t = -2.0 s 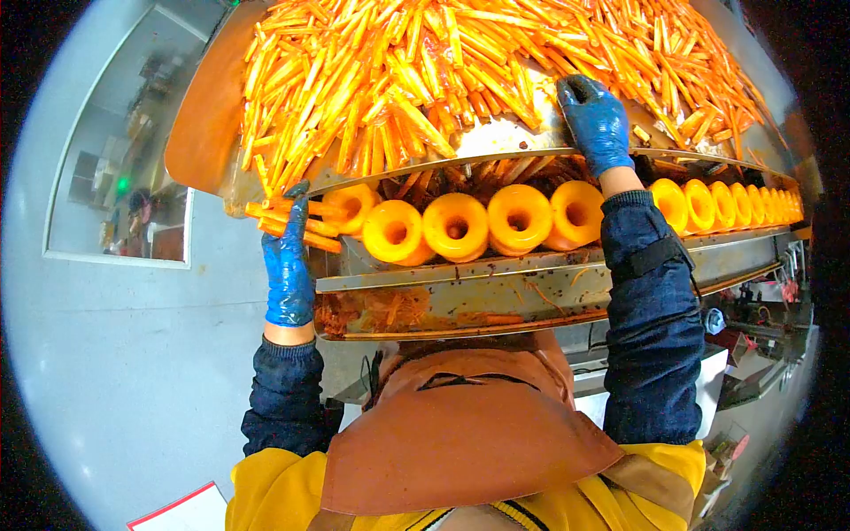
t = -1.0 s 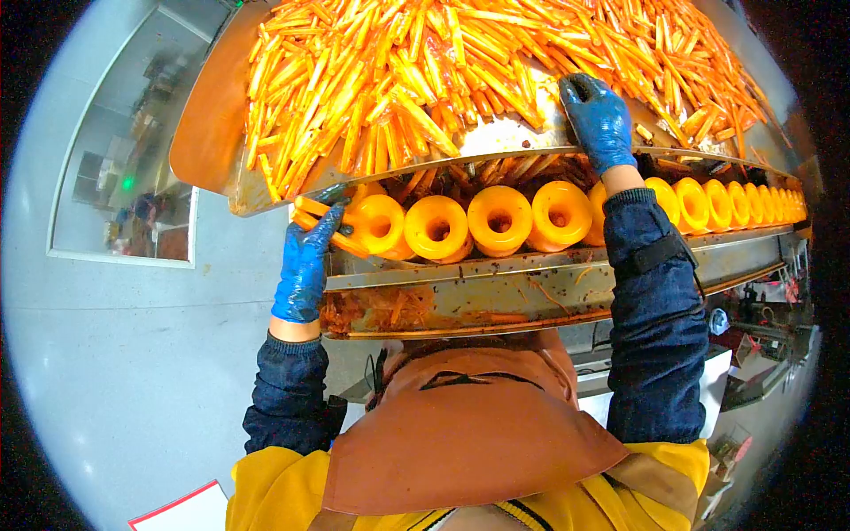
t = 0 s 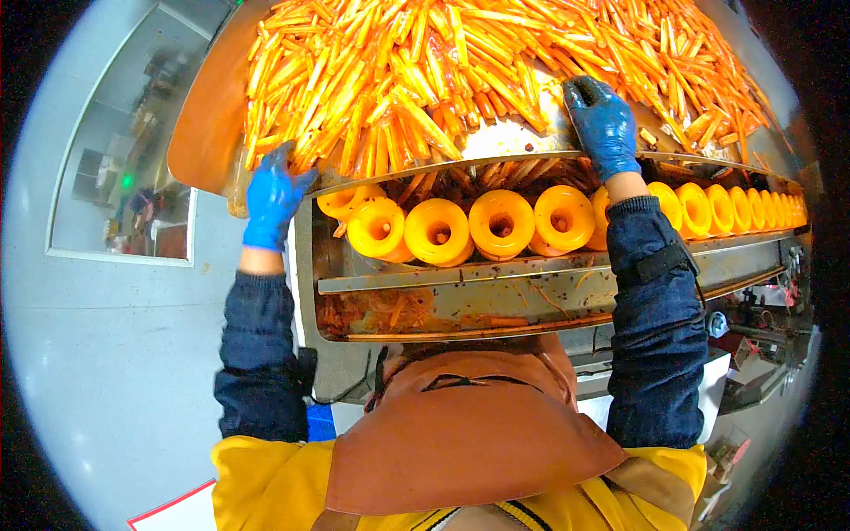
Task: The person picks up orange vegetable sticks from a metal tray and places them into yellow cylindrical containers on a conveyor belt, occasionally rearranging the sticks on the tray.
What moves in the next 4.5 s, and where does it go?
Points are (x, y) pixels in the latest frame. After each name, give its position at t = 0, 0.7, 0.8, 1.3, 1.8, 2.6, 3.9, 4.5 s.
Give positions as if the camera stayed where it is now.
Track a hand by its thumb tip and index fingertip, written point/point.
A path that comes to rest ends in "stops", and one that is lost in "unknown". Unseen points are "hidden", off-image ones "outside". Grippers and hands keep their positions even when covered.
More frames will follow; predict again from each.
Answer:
bunch of orange vegetable sticks: hidden (236, 171) (247, 190) (298, 222) (294, 220) (294, 227) hidden hidden
left hand: (308, 169)/(288, 142) (245, 173)/(248, 163) (259, 193)/(259, 184) (312, 231)/(307, 218) (298, 205)/(305, 205) (294, 212)/(301, 206) (297, 203)/(286, 180) (305, 210)/(281, 186)

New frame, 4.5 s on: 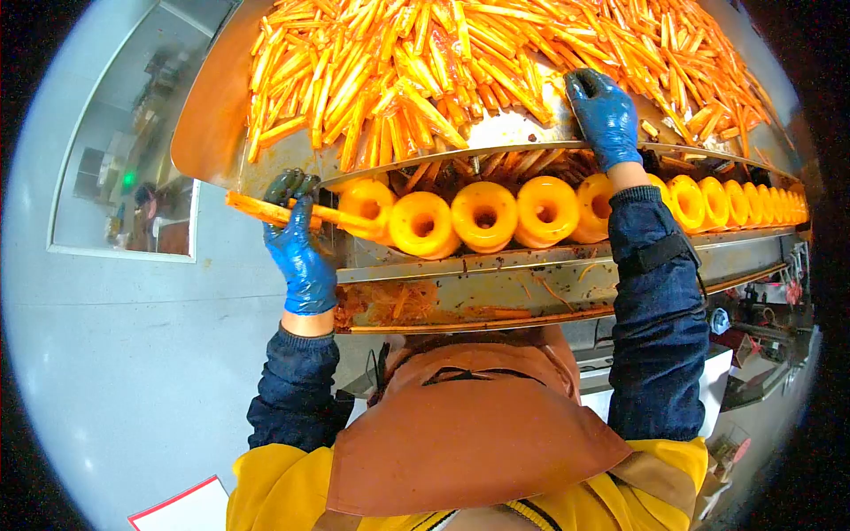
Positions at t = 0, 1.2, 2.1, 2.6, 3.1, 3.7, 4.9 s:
bunch of orange vegetable sticks: hidden hidden (342, 203) (384, 208) (345, 214) (329, 225) hidden
left hand: (309, 198)/(285, 175) (384, 128)/(365, 114) (356, 201)/(353, 187) (408, 211)/(400, 200) (359, 214)/(362, 208) (333, 207)/(339, 203) (309, 94)/(317, 92)

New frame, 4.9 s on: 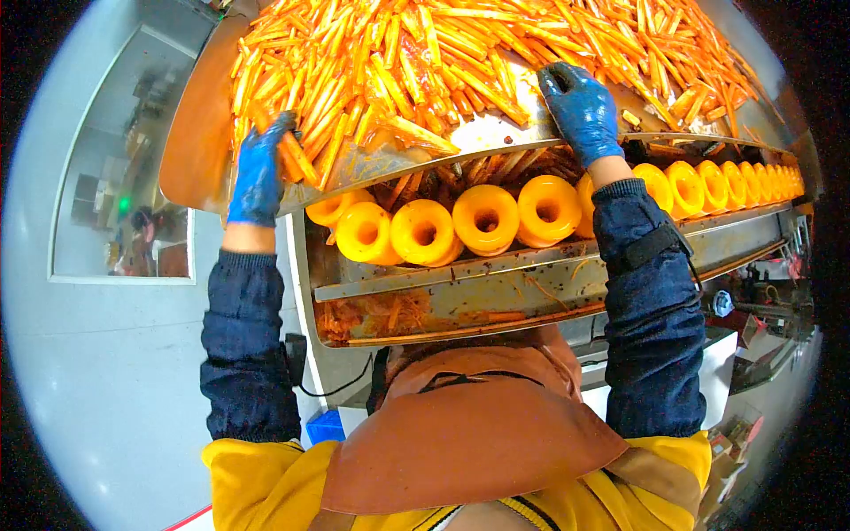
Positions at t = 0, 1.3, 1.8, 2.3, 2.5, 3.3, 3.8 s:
bunch of orange vegetable sticks: (288, 149) (301, 237) hidden hidden hidden hidden hidden
bunch of orange vegetable sticks: hidden hidden hidden (293, 155) (293, 205) (352, 239) (322, 251)
left hand: (282, 118)/(291, 114) (320, 225)/(317, 211) (325, 154)/(309, 131) (295, 131)/(303, 125) (271, 189)/(285, 175) (370, 233)/(366, 228) (327, 224)/(332, 211)

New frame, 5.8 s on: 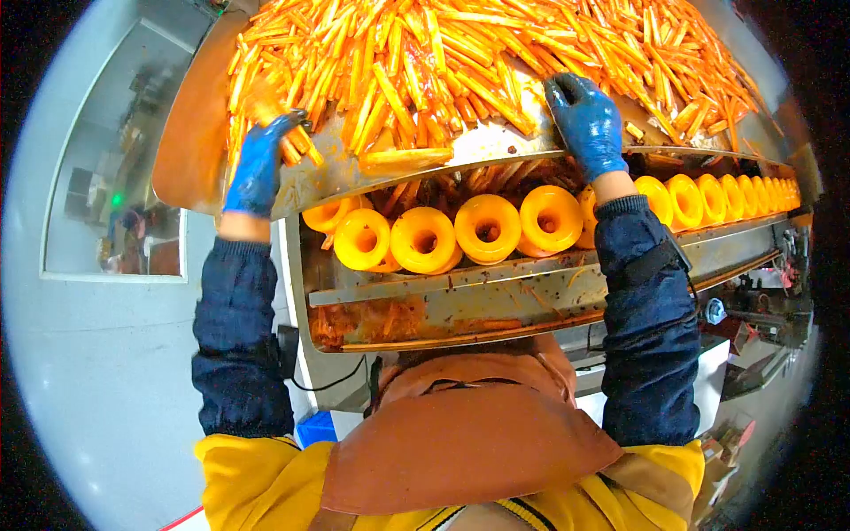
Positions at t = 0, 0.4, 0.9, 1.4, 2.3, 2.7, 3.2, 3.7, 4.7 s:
bunch of orange vegetable sticks: (282, 126) (328, 225) (326, 235) (325, 234) hidden hidden hidden hidden hidden
bunch of orange vegetable sticks: (405, 159) (405, 159) (405, 159) (405, 159) (405, 159) (369, 129) (319, 123) (353, 223) (374, 211)
left hand: (294, 120)/(302, 113) (349, 240)/(347, 228) (343, 234)/(335, 215) (331, 226)/(330, 200) (367, 190)/(346, 162) (397, 159)/(377, 152) (318, 132)/(327, 126) (372, 226)/(369, 219) (391, 218)/(386, 207)

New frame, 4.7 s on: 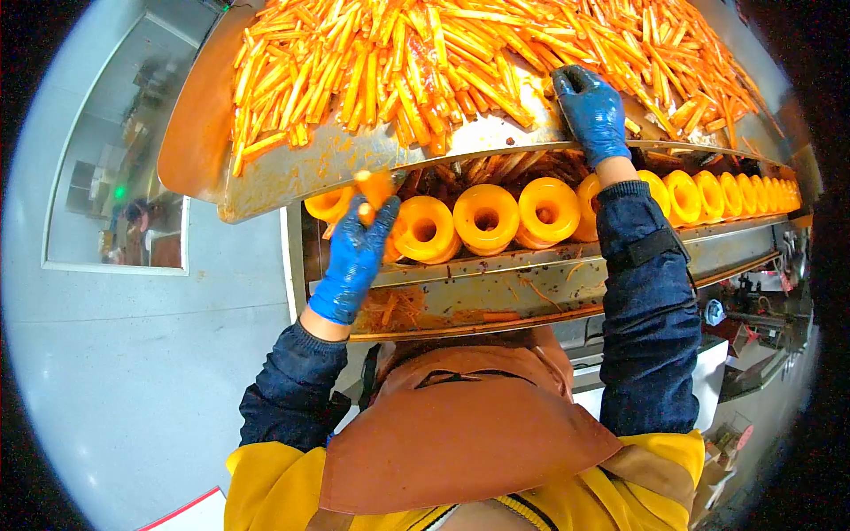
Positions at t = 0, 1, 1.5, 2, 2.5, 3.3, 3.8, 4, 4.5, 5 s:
bunch of orange vegetable sticks: (375, 199) (395, 211) hidden hidden hidden hidden hidden hidden hidden hidden
bunch of orange vegetable sticks: hidden hidden hidden hidden (525, 65) (598, 194) (566, 202) (592, 204) (546, 200) hidden
left hand: (391, 205)/(386, 195) (403, 183)/(398, 164) (444, 108)/(439, 79) (347, 141)/(356, 111) (322, 147)/(318, 128) (320, 146)/(317, 130) stops
right hand: (557, 75)/(562, 73) (556, 75)/(562, 72) (486, 93)/(496, 81) (443, 39)/(458, 25) (511, 68)/(523, 63) (600, 186)/(594, 178) (552, 193)/(557, 213) (581, 185)/(576, 194) (527, 180)/(523, 180) (437, 75)/(466, 69)

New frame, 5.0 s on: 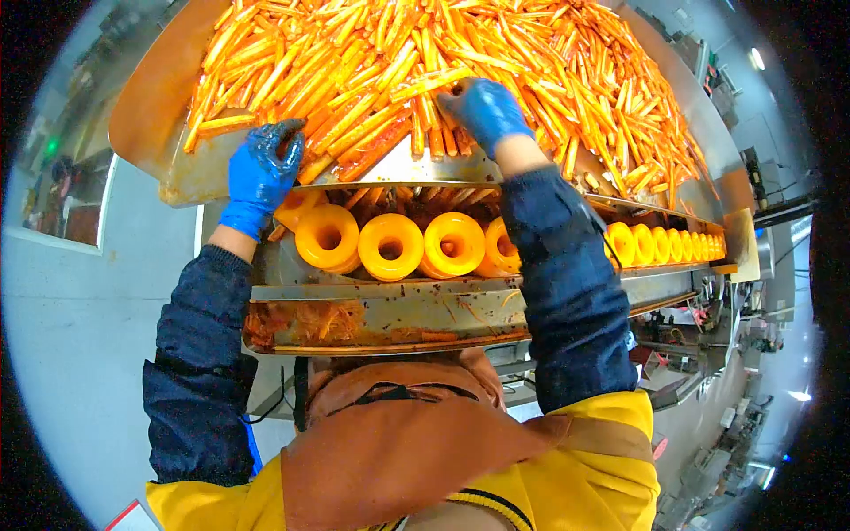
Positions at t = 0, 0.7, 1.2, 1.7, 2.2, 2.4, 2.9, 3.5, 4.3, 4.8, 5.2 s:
bunch of orange vegetable sticks: hidden (533, 145) (563, 179) (555, 239) (543, 235) (543, 236) (597, 246) (509, 243) hidden hidden hidden
small bunch of orange vegetable sticks: hidden hidden hidden hidden hidden hidden hidden (391, 114) (398, 179) (445, 237) (347, 196)
single orange vegetable stick: hidden hidden (484, 171) (484, 171) (484, 171) (484, 171) (484, 171) (484, 171) (541, 195) (492, 224) hidden
left hand: (298, 138)/(298, 125) (299, 138)/(300, 126) (298, 137)/(299, 124) (299, 137)/(300, 125) (299, 138)/(300, 126) (298, 128)/(302, 107) (458, 121)/(444, 101) (410, 108)/(407, 59) (401, 200)/(399, 172) (455, 247)/(454, 221) (379, 204)/(378, 181)
right hand: (441, 98)/(465, 100) (540, 121)/(537, 118) (580, 158)/(574, 147) (543, 221)/(546, 199) (542, 229)/(535, 217) (541, 228)/(537, 217) (593, 226)/(591, 215) (491, 238)/(505, 207) (522, 191)/(536, 186) (463, 224)/(460, 210) (438, 243)/(447, 222)

